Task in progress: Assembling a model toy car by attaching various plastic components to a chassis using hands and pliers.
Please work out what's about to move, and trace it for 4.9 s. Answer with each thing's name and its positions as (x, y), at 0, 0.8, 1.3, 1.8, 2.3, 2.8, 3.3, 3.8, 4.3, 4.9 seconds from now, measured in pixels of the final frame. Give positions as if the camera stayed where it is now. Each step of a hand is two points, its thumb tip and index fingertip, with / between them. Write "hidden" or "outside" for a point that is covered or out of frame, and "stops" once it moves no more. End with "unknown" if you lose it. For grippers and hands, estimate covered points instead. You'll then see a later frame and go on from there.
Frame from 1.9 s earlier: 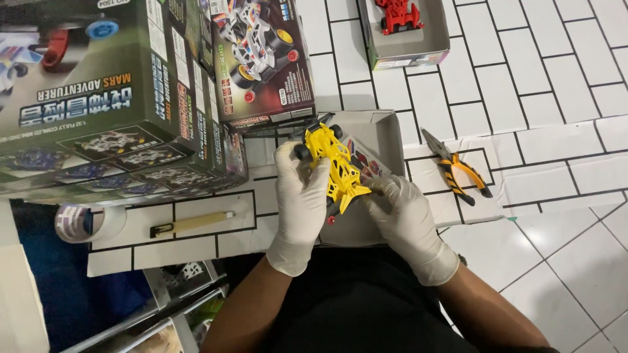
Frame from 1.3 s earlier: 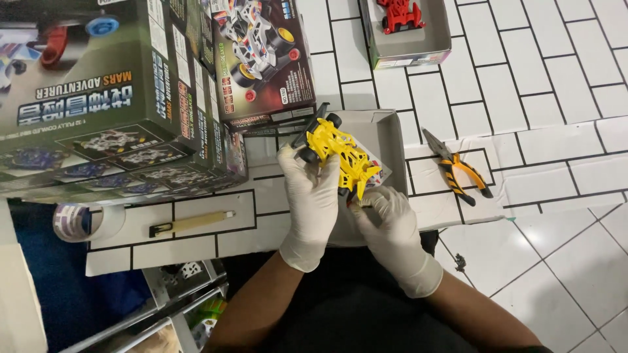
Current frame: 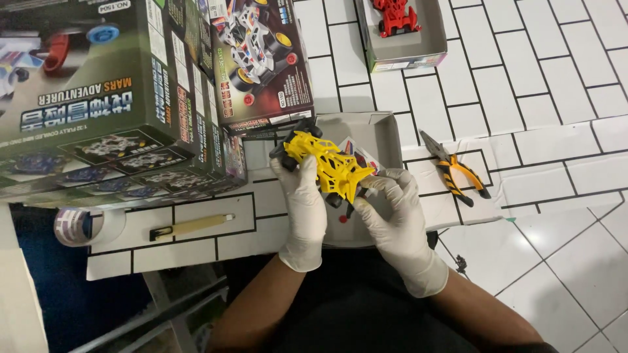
yellow car body shell: (331, 165) (330, 168) (326, 166) (329, 167) (330, 175) (328, 173) (327, 171) (333, 174) (345, 176) (323, 173)
black car chassis: (320, 170) (320, 172) (319, 170) (322, 165) (325, 167) (327, 165) (327, 166) (332, 171) (340, 174) (321, 180)
black wheel with axle: (315, 132) (316, 134) (318, 135) (331, 136) (342, 145) (348, 145) (341, 141) (346, 147) (358, 151) (324, 143)
left hand: (309, 155)/(294, 150) (318, 156)/(299, 148) (352, 165)/(322, 146) (356, 170)/(330, 141) (369, 178)/(340, 145) (360, 178)/(340, 150) (358, 178)/(331, 138) (362, 182)/(333, 143) (359, 188)/(342, 142) (344, 181)/(325, 158)
right hand: (354, 201)/(365, 185) (361, 195)/(362, 198) (357, 195)/(363, 199) (337, 225)/(353, 174) (340, 225)/(356, 200) (335, 214)/(347, 207) (344, 217)/(359, 193) (347, 206)/(356, 198) (352, 205)/(357, 206) (352, 219)/(362, 176)

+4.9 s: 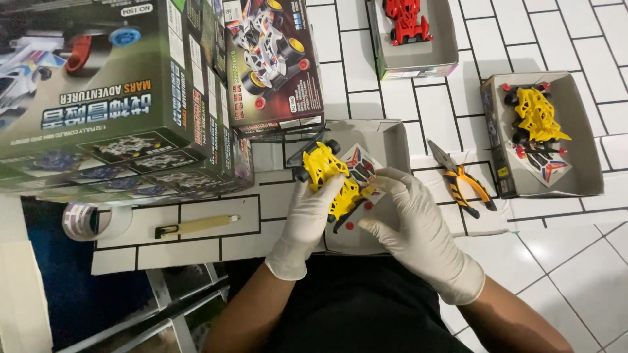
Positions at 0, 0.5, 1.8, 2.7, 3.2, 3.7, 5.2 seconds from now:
yellow car body shell: (333, 178) (366, 186) (379, 177) stops
black car chassis: (329, 184) (329, 180) (355, 201) (348, 196) (361, 201) (357, 199) (361, 192)
black wheel with axle: (333, 147) (334, 142) hidden hidden hidden hidden (414, 177)
small black wheel: hidden hidden hidden (365, 225) (370, 232) (364, 231) (372, 211)
left hand: (351, 186)/(333, 162) (303, 144)/(333, 144) (349, 167)/(361, 168) (348, 163)/(338, 169) (364, 183)/(372, 184) (355, 190)/(361, 187) (338, 174)/(338, 164)
right hand: (358, 225)/(370, 182) (366, 227)/(378, 184) (353, 199)/(357, 196) (382, 189)/(376, 179) (360, 180)/(364, 174) (360, 185)/(364, 175) (406, 182)/(394, 172)

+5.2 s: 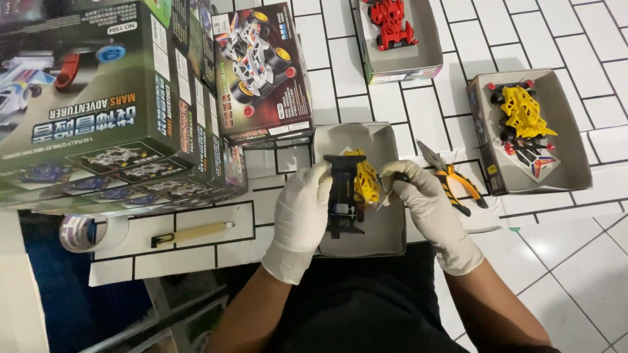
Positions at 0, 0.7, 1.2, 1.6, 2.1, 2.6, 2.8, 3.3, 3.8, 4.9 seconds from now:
black car chassis: (342, 194) (344, 195) (347, 200) (347, 200) (334, 193) (330, 194) (335, 192) (347, 186) (334, 182) (320, 168)
small black wheel: (326, 175) (325, 179) (329, 157) (332, 140) (332, 140) (332, 140) (332, 140) (332, 140) hidden hidden
black wheel with axle: (398, 178) (399, 196) (391, 161) hidden hidden hidden hidden hidden hidden (380, 159)
small black wheel: (360, 214) (360, 215) (360, 213) (359, 212) hidden hidden hidden hidden hidden (385, 193)
left hand: (324, 178)/(324, 168) (326, 185)/(323, 176) (372, 161)/(364, 137) (331, 159)/(331, 162) (326, 166)/(326, 156) (330, 193)/(322, 185) (335, 190)/(326, 186) (340, 186)/(336, 187) (324, 176)/(315, 173) (326, 173)/(311, 157)
right hand: (390, 183)/(378, 174) (384, 195)/(376, 186) (376, 160)/(375, 145) (470, 120)/(460, 114) (343, 183)/(348, 174) (342, 175)/(347, 175) (357, 174)/(356, 171) (355, 170)/(357, 170) (375, 169)/(375, 167) (376, 198)/(375, 189)

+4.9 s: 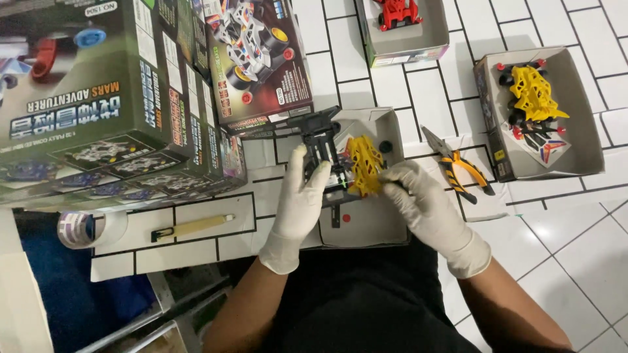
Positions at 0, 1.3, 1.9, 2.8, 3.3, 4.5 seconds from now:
black car chassis: (325, 159) (316, 147) (334, 171) (347, 171) (354, 170) (355, 171)
small black wheel: (391, 182) (378, 192) hidden hidden hidden hidden
left hand: (330, 163)/(314, 147) (340, 147)/(336, 148) (338, 178)/(341, 150) (348, 143)/(355, 143) (344, 143)/(351, 149) (344, 168)/(356, 184)
right hand: (382, 188)/(380, 178) (370, 202)/(379, 176) (356, 197)/(353, 181) (358, 190)/(362, 188) (358, 190)/(362, 188) (436, 180)/(464, 157)

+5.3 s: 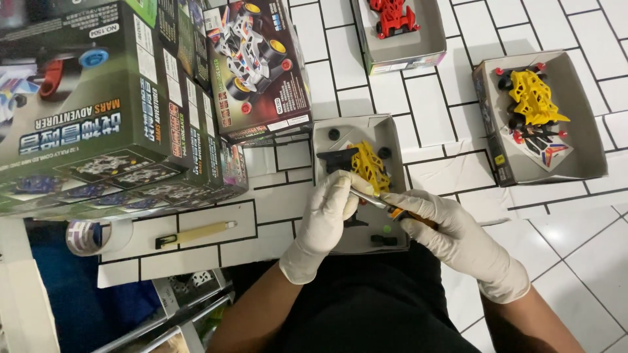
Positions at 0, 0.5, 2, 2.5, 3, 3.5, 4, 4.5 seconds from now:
black car chassis: (343, 186) (343, 186) (350, 200) (324, 190) (317, 194) (312, 188) (313, 194) (312, 209)
orange-handled pliers: (394, 211) (384, 190) (443, 183) stops
left hand: (347, 176)/(371, 186) (362, 173)/(370, 170) (365, 164)/(351, 125) (339, 169)/(353, 159) (337, 172)/(354, 158) (325, 168)/(340, 154) (331, 175)/(345, 162) (335, 181)/(351, 184)
right hand: (402, 220)/(386, 193) (383, 206)/(380, 186) (359, 191)/(366, 162) (355, 205)/(352, 188) (357, 199)/(352, 197) (364, 194)/(352, 185) (349, 196)/(340, 188) (343, 200)/(341, 197)

